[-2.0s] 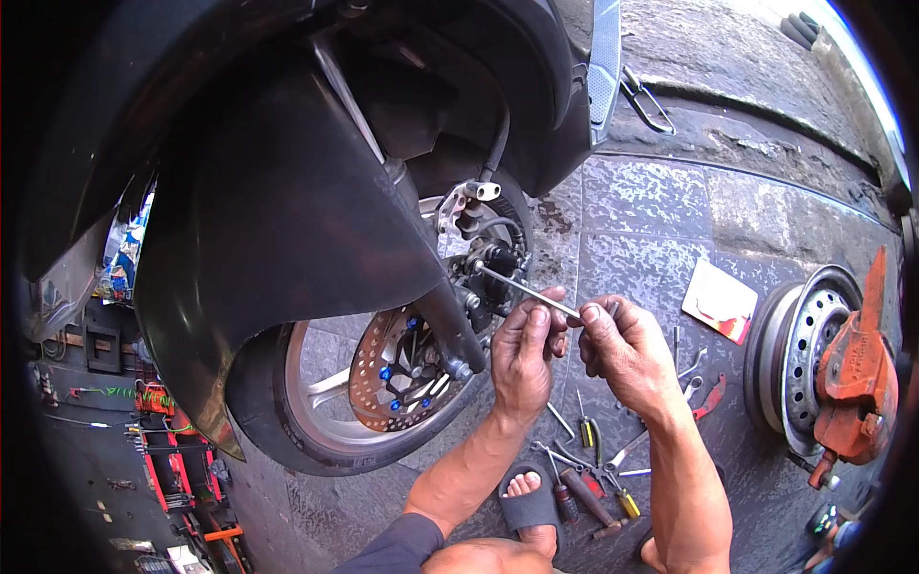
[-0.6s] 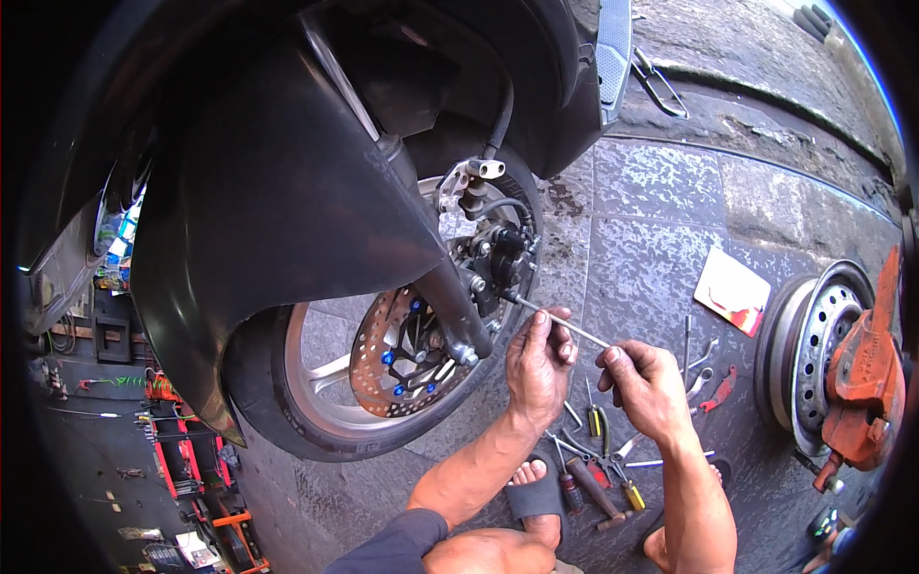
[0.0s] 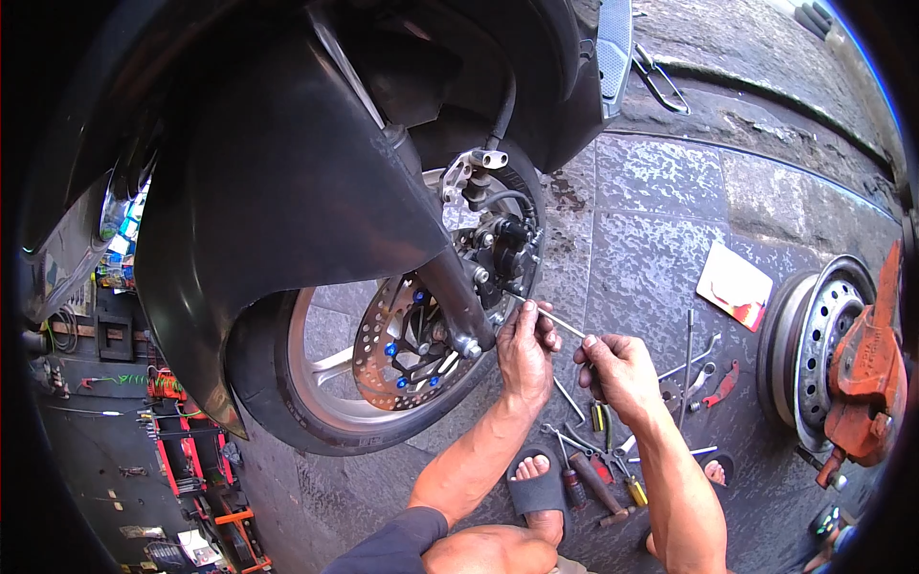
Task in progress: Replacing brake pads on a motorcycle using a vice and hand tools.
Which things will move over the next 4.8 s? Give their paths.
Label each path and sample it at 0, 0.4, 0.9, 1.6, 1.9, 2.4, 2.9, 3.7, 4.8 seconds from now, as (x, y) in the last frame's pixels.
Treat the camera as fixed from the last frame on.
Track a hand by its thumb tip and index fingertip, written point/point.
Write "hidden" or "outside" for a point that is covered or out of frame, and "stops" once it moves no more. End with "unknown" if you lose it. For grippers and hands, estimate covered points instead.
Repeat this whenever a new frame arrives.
silver L-shaped hex key: (557, 321) (558, 323) (555, 323) (567, 325) (556, 320) (537, 312) (553, 317) stops
right hand: (587, 338)/(578, 362) (573, 361)/(569, 366) (575, 351)/(560, 350) (603, 325)/(585, 348) (563, 334)/(553, 303) (550, 316)/(548, 310) (634, 332)/(556, 331) (595, 330)/(607, 285) (586, 320)/(570, 317)

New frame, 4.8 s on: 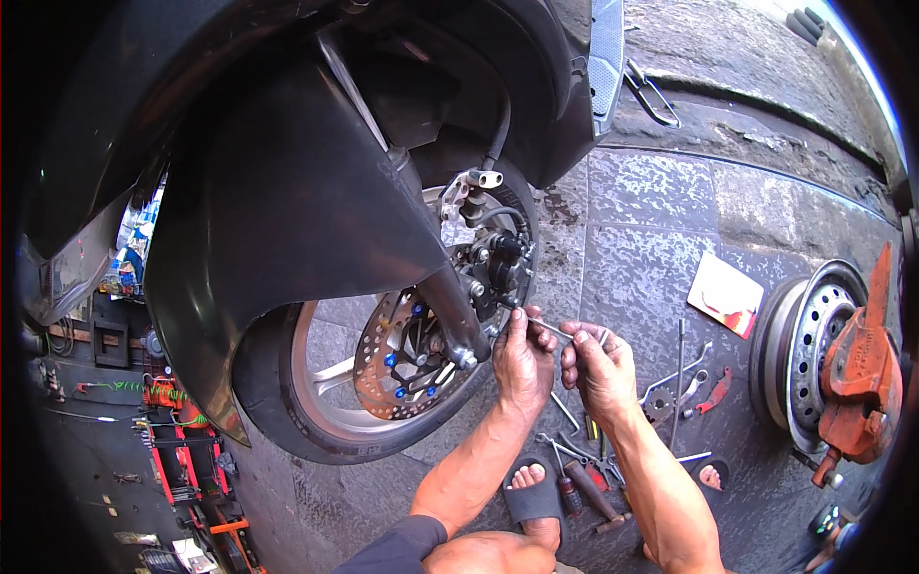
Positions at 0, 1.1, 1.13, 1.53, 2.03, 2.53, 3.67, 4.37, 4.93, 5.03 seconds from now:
silver L-shaped hex key: (551, 329) (543, 336) (543, 335) (557, 336) (541, 329) (536, 323) (520, 276) (542, 288) (545, 292) (552, 297)
left hand: (515, 311)/(535, 313) (507, 313)/(530, 313) (509, 312)/(531, 313) (516, 309)/(539, 308) (514, 308)/(534, 306) (517, 309)/(534, 304) (572, 351)/(568, 355) (515, 272)/(543, 264) (515, 261)/(542, 263) (516, 260)/(544, 262)
right hand: (580, 331)/(565, 328) (566, 366)/(575, 366) (567, 365)/(576, 364) (590, 329)/(569, 355) (562, 346)/(579, 352) (556, 342)/(571, 346) (554, 294)/(554, 280) (569, 300)/(574, 300) (596, 295)/(589, 324) (586, 323)/(590, 314)

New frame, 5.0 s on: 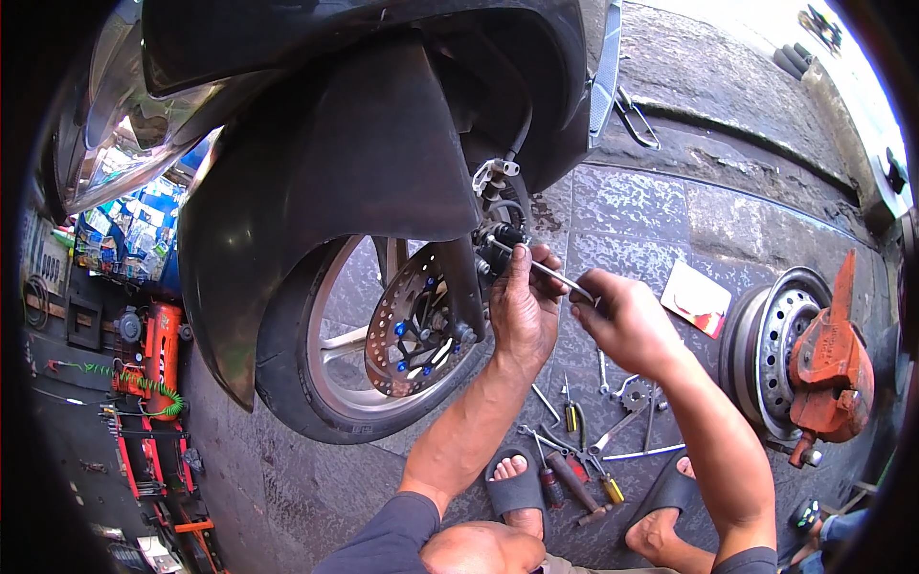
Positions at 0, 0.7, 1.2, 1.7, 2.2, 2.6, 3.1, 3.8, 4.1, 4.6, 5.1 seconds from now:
silver L-shaped hex key: (553, 274) (550, 298) (564, 388) (553, 401) stops
black brake caliper: (505, 243) (505, 243) (505, 243) (515, 253) (512, 250) (513, 249) (514, 243) (514, 244) (514, 246) (509, 261) (509, 263)
left hand: (516, 247)/(540, 252) (515, 251)/(542, 258) (579, 388)/(575, 408) (533, 355)/(540, 365) (494, 306)/(509, 303) (493, 292)/(513, 278) (490, 281)/(509, 265) (490, 276)/(510, 254) (489, 275)/(513, 254) (503, 298)/(518, 280) (494, 281)/(515, 262)
right hand: (578, 303)/(580, 296) (592, 274)/(593, 266) (534, 260)/(548, 239) (497, 261)/(518, 235) (498, 254)/(521, 225) (504, 247)/(525, 229) (507, 237)/(523, 226) (506, 239)/(524, 224) (508, 242)/(524, 222) (528, 272)/(532, 263) (541, 274)/(543, 290)

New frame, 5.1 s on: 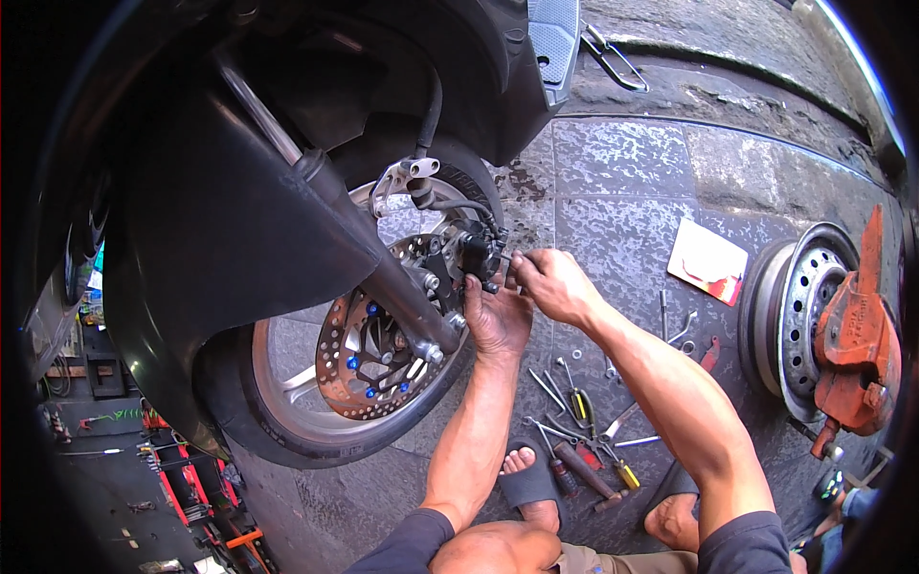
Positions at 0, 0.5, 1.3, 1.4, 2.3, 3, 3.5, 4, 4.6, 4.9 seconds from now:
black brake caliper: (478, 255) (477, 253) (481, 256) (481, 256) (479, 246) (480, 246) (479, 248) (485, 243) (551, 319) (558, 329)
caliper bracket with two slide pins: hidden hidden (445, 253) (445, 254) (445, 252) (452, 249) (457, 256) (458, 253) (560, 338) (571, 316)
worn brake pad: hidden hidden hidden hidden hidden (487, 297) (503, 312) (534, 332) (534, 345) (508, 356)
left hand: (466, 277)/(490, 249) (464, 280)/(486, 254) (471, 288)/(491, 288) (470, 290)/(491, 289) (470, 290)/(491, 289) (467, 290)/(489, 282) (477, 295)/(494, 285) (516, 309)/(532, 315) (486, 317)/(554, 281) (525, 305)/(546, 299)
right hand: (521, 259)/(528, 275) (540, 278)/(535, 273) (509, 239)/(491, 257) (508, 239)/(488, 261) (512, 222)/(474, 255) (501, 236)/(482, 253) (502, 265)/(519, 224) (484, 252)/(500, 211) (564, 328)/(556, 306) (612, 310)/(591, 299)

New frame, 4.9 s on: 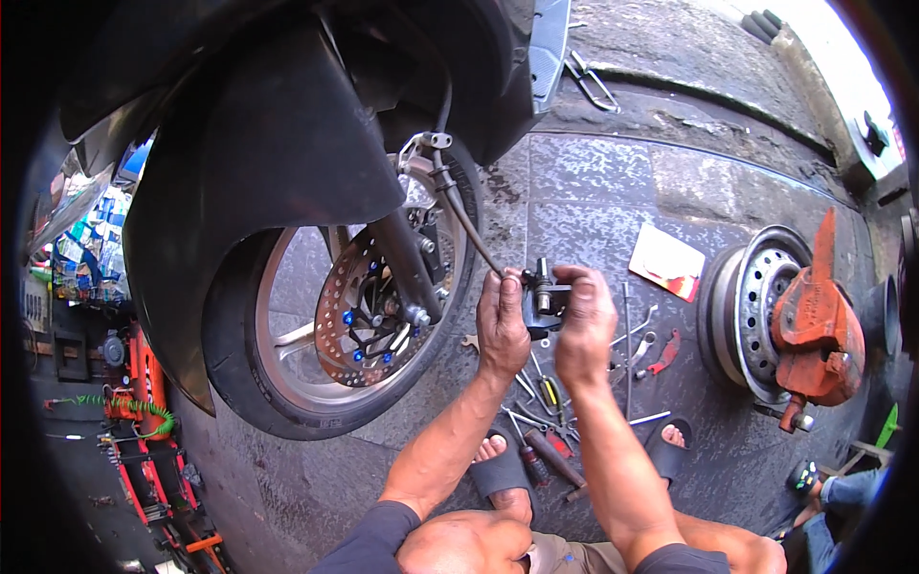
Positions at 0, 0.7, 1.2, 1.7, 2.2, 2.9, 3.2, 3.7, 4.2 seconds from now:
black brake caliper: (537, 300) (538, 298) (500, 241) (485, 234) stops
caliper bracket with two slide pins: (547, 294) (555, 302) (632, 338) (709, 300) (790, 334) (846, 359) stops
metal vice handle with ring end: (784, 416) (784, 416) (784, 416) (784, 416) (784, 416) (784, 416) (784, 416) (784, 416) (758, 426)
left hand: (508, 278)/(525, 278) (517, 280)/(526, 292) (504, 242)/(485, 224) (680, 338)/(675, 318) (794, 342)/(788, 337) (835, 365)/(844, 352) (835, 353)/(849, 331) (838, 344)/(856, 321) (834, 344)/(850, 323)
right hand: (586, 277)/(566, 275) (589, 274)/(570, 299) (697, 290)/(658, 313) (770, 226)/(739, 252) (801, 370)/(824, 340) (854, 393)/(873, 374) (856, 379)/(863, 365) (851, 386)/(856, 375) (764, 409)/(746, 401)

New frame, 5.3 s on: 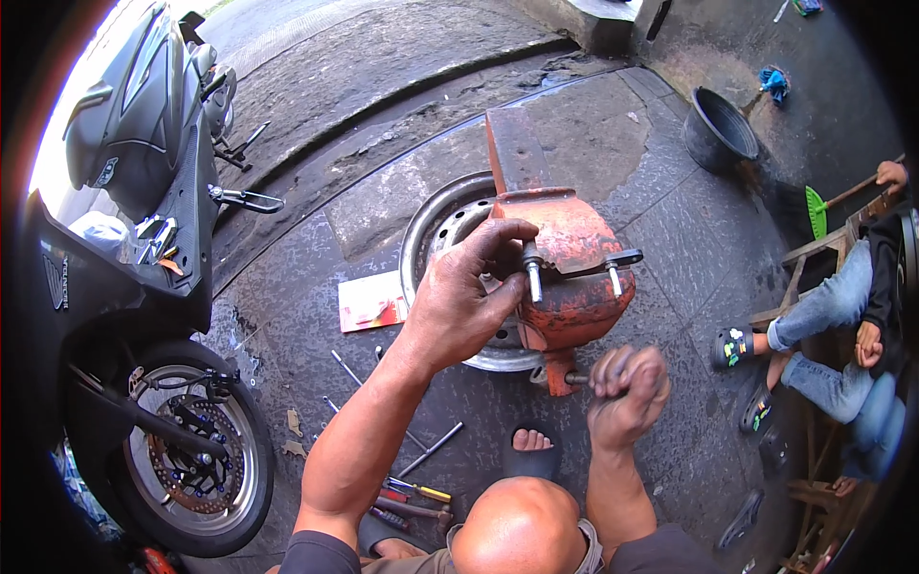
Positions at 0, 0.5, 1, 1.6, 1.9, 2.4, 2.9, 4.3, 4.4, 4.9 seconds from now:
metal vice handle with ring end: (577, 379) (547, 380) (542, 381) (552, 383) (566, 380) (565, 372) (525, 404) (550, 382) (550, 383) (539, 383)
left hand: (512, 280)/(528, 234) (517, 280)/(526, 236) (512, 277)/(529, 233) (509, 279)/(529, 236) (521, 275)/(536, 234) (508, 275)/(520, 242) (513, 275)/(523, 234) (528, 297)/(544, 260) (527, 297)/(542, 258) (474, 357)/(474, 357)
right hand: (653, 365)/(625, 381) (472, 405)/(469, 386) (504, 385)/(512, 396) (511, 383)/(532, 369) (541, 368)/(555, 357) (637, 366)/(639, 344) (542, 423)/(543, 402) (483, 405)/(483, 380) (488, 403)/(489, 378) (599, 385)/(592, 386)

